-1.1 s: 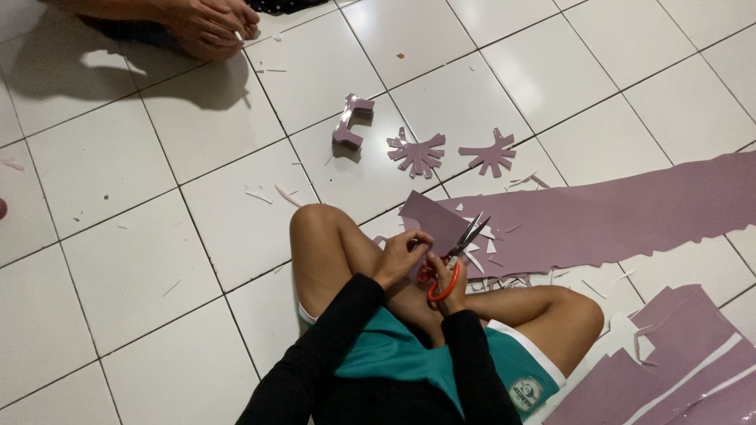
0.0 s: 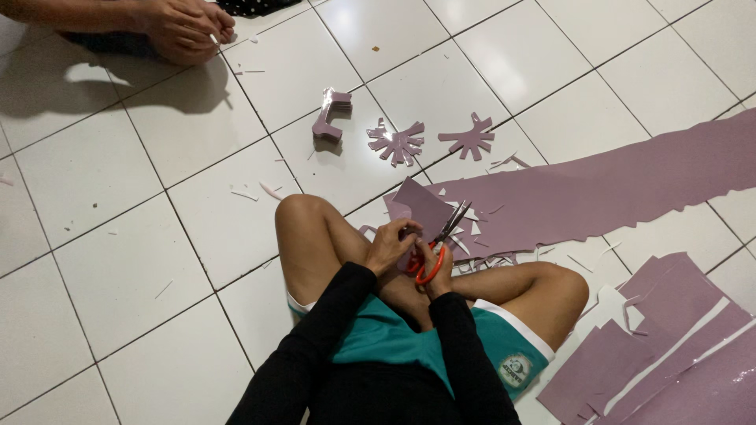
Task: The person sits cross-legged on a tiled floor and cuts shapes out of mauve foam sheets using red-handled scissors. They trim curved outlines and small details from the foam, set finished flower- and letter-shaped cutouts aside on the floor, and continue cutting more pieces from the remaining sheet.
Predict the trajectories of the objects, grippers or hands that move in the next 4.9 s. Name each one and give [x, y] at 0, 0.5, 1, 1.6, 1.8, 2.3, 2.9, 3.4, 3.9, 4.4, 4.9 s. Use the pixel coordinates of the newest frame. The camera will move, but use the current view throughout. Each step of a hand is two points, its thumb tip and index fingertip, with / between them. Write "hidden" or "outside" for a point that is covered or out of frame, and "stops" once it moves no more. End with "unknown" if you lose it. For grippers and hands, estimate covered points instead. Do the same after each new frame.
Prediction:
red-handled scissors: [436, 242] [439, 242] [442, 241] [442, 241] [442, 242] [442, 241] [441, 241] [453, 270] [443, 272] stops
small mauve foam piece: [417, 209] [420, 208] [421, 208] [422, 208] [422, 208] [421, 208] [421, 208] [433, 157] [437, 150] [454, 164] [454, 169]
left hand: [415, 234]/[419, 225] [420, 231]/[422, 224] [421, 232]/[424, 225] [423, 232]/[425, 225] [422, 232]/[425, 225] [420, 231]/[424, 225] [420, 233]/[424, 227] [421, 195]/[420, 166] [424, 198]/[421, 161] [434, 214]/[434, 176] [434, 214]/[429, 181]
right hand: [419, 233]/[419, 242] [423, 234]/[421, 243] [424, 234]/[423, 242] [424, 234]/[422, 242] [424, 233]/[422, 241] [424, 233]/[422, 242] [423, 234]/[422, 241] [442, 270]/[437, 265] [436, 276]/[425, 261] [438, 274]/[424, 259] [430, 266]/[426, 274]

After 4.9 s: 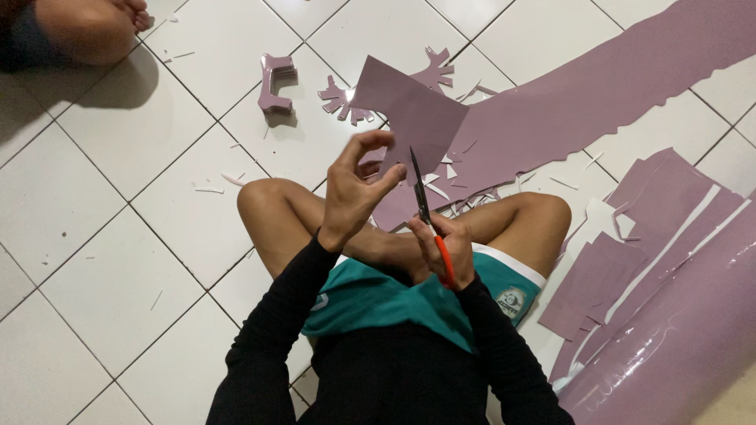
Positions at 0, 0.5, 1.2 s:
small mauve foam piece: [412, 113] [421, 150] [407, 156]
left hand: [401, 166]/[390, 132] [404, 178]/[401, 155] [386, 171]/[380, 156]
right hand: [411, 220]/[410, 227] [418, 220]/[404, 212] [436, 230]/[426, 241]

